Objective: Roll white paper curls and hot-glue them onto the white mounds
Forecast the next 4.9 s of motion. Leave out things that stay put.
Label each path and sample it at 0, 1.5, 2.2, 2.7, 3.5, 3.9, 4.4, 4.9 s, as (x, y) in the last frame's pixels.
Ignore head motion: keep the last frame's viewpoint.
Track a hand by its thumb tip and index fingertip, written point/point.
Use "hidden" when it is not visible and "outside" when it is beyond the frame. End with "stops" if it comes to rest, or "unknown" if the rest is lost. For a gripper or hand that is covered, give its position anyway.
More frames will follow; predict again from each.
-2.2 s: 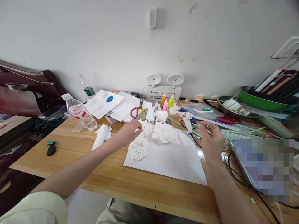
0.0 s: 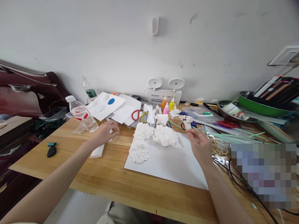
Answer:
small white paper strip: hidden (152, 114) (152, 113) (146, 124) (159, 145) (158, 145) (157, 146) (156, 148)
left hand: (120, 131)/(117, 133) (154, 115)/(155, 117) (156, 114)/(155, 115) (149, 123)/(149, 124) (160, 146)/(160, 151) (158, 147)/(158, 150) (155, 148)/(152, 154) (155, 150)/(152, 156)
right hand: (189, 133)/(186, 131) (191, 131)/(187, 130) (191, 131)/(187, 130) (184, 133)/(181, 132) (161, 146)/(161, 145) (160, 148)/(161, 147) (162, 145)/(162, 148) (161, 148)/(161, 149)

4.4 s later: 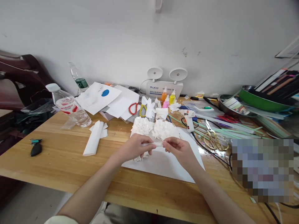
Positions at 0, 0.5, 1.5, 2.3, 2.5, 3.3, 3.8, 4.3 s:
left hand: (156, 146)/(153, 152) (156, 148)/(153, 154) (161, 150)/(162, 147) (160, 148)/(160, 149) (159, 147)/(158, 150) (155, 146)/(159, 148) stops
right hand: (164, 143)/(164, 145) (162, 146)/(162, 146) (161, 146)/(162, 146) (163, 146)/(163, 147) (162, 146)/(163, 147) (160, 147)/(160, 148) stops

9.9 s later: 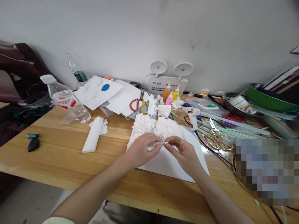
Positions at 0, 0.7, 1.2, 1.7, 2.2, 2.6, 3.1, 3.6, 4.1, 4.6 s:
left hand: (162, 145)/(163, 147) (159, 144)/(162, 146) (161, 144)/(164, 146) (161, 145)/(166, 147) (161, 146)/(167, 147) (160, 146)/(167, 138) (161, 144)/(164, 143) (162, 145)/(164, 146) (161, 145)/(167, 146) (163, 145)/(168, 144)

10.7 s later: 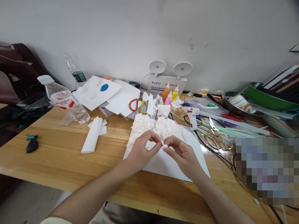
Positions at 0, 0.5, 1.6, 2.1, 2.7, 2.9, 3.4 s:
left hand: (161, 142)/(160, 143) (163, 145)/(167, 141) (170, 153)/(170, 140) (169, 154)/(171, 145) (170, 153)/(167, 146) (167, 149)/(167, 147) (167, 150)/(165, 147)

